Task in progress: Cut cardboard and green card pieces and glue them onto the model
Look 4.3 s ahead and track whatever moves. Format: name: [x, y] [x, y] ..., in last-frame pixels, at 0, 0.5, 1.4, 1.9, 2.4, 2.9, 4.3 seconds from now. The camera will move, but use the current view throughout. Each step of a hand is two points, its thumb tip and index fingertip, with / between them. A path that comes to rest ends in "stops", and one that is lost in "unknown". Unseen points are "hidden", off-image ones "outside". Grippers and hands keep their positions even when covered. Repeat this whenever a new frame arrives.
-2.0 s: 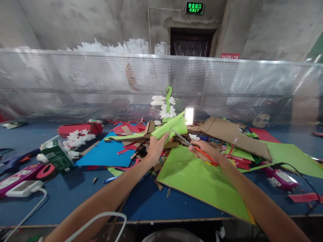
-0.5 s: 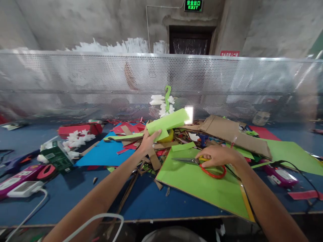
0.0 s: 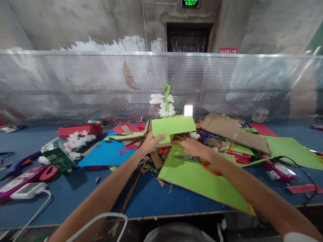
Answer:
notched green card sheet: [173, 126] [169, 128] [175, 144] [182, 152] [194, 147] [198, 145] [194, 140]
small green card strip: hidden hidden [196, 151] [187, 148] [185, 136] [184, 140] [179, 137]
left hand: [167, 136]/[166, 129] [164, 133]/[161, 131] [159, 150]/[157, 148] [165, 148]/[157, 148] [184, 144]/[180, 136] [188, 144]/[184, 141] [184, 145]/[181, 141]
right hand: [179, 150]/[181, 150] [178, 149]/[178, 150] [185, 134]/[189, 134] [175, 140]/[177, 140] [185, 126]/[186, 128] [183, 131]/[181, 121] [180, 133]/[175, 119]

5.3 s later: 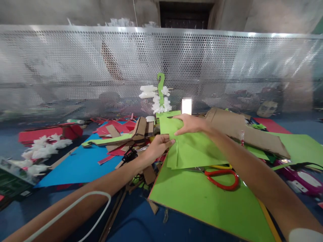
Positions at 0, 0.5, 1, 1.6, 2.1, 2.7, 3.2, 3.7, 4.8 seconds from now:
notched green card sheet: [194, 145] [196, 143] [196, 143] [199, 140] stops
small green card strip: [173, 154] [176, 152] [174, 151] [178, 142] [178, 140] [178, 140] [178, 138] [178, 138] [176, 141]
left hand: [180, 143]/[177, 144] [181, 145]/[175, 149] [180, 149]/[178, 146] [181, 154]/[176, 150] [179, 145]/[174, 128] [178, 144]/[172, 127] [177, 145]/[173, 129] [177, 151]/[179, 141] [177, 138]/[178, 133]

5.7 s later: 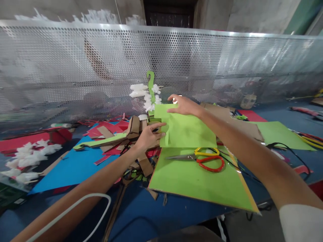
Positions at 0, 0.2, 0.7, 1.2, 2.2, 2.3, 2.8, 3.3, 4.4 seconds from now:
scissors with red and yellow handles: [199, 158] [199, 158] [216, 160] [221, 151] [228, 140] stops
notched green card sheet: [185, 129] [180, 127] [173, 115] [166, 107] [159, 111] [159, 111] [160, 112] [169, 119] [195, 150]
small green card strip: [165, 136] [163, 136] [157, 126] [154, 122] [156, 123] [155, 123] [156, 124] [166, 135] [171, 159]
pink pen: hidden hidden hidden hidden [177, 135] [177, 135] [193, 138] [195, 94] [183, 152]
left hand: [168, 135]/[166, 124] [165, 135]/[164, 125] [159, 125]/[156, 115] [155, 119]/[152, 108] [156, 120]/[154, 109] [156, 120]/[154, 109] [158, 121]/[154, 110] [168, 131]/[168, 120] [170, 156]/[173, 148]
right hand: [168, 112]/[168, 101] [175, 135]/[173, 129] [184, 152]/[174, 147] unknown

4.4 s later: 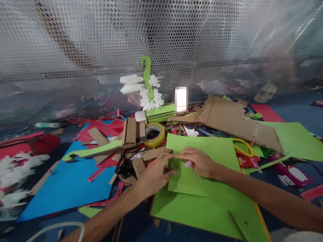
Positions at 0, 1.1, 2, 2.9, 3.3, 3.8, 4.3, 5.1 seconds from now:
pink pen: [188, 164] [190, 171] [190, 173] [190, 173] [190, 173] [194, 148] [185, 140] [184, 145]
left hand: [173, 171]/[176, 159] [158, 180]/[174, 176] [157, 179]/[175, 175] [159, 180]/[175, 175] [173, 179]/[175, 172] [173, 179]/[178, 164] stops
right hand: [189, 160]/[174, 161] [188, 163]/[175, 165] [185, 165]/[174, 164] [186, 164]/[174, 164] [186, 165]/[175, 164] [186, 149]/[180, 143] [182, 136]/[175, 137] [177, 150]/[174, 151]

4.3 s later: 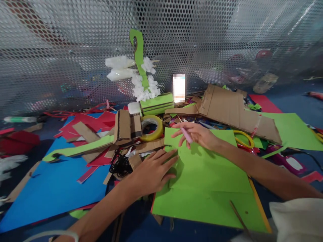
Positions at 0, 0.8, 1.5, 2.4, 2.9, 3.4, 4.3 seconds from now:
pink pen: [186, 134] [184, 139] [184, 139] [187, 137] [187, 138] [192, 136] [194, 145]
right hand: [184, 130]/[175, 130] [177, 144]/[173, 145] [177, 145]/[174, 146] [179, 144]/[176, 146] [181, 144]/[179, 146] [185, 142]/[182, 144] [187, 149]/[182, 148]

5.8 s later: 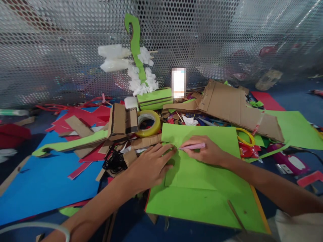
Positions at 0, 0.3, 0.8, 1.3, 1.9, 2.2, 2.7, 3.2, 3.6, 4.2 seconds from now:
pink pen: [193, 147] [194, 148] [194, 156] [195, 155] [195, 163] [196, 165] [196, 164] [197, 176] [196, 176] [196, 174]
left hand: [170, 165]/[177, 153] [170, 165]/[177, 153] [171, 169]/[177, 153] [172, 169]/[177, 152] [173, 170]/[177, 152] [172, 169]/[176, 152] [172, 172]/[176, 151] stops
right hand: [186, 151]/[180, 151] [185, 153]/[180, 153] [186, 159]/[180, 161] [186, 162]/[180, 163] [186, 169]/[179, 172] [186, 171]/[180, 174] [186, 173]/[179, 176] [187, 183]/[180, 185] stops

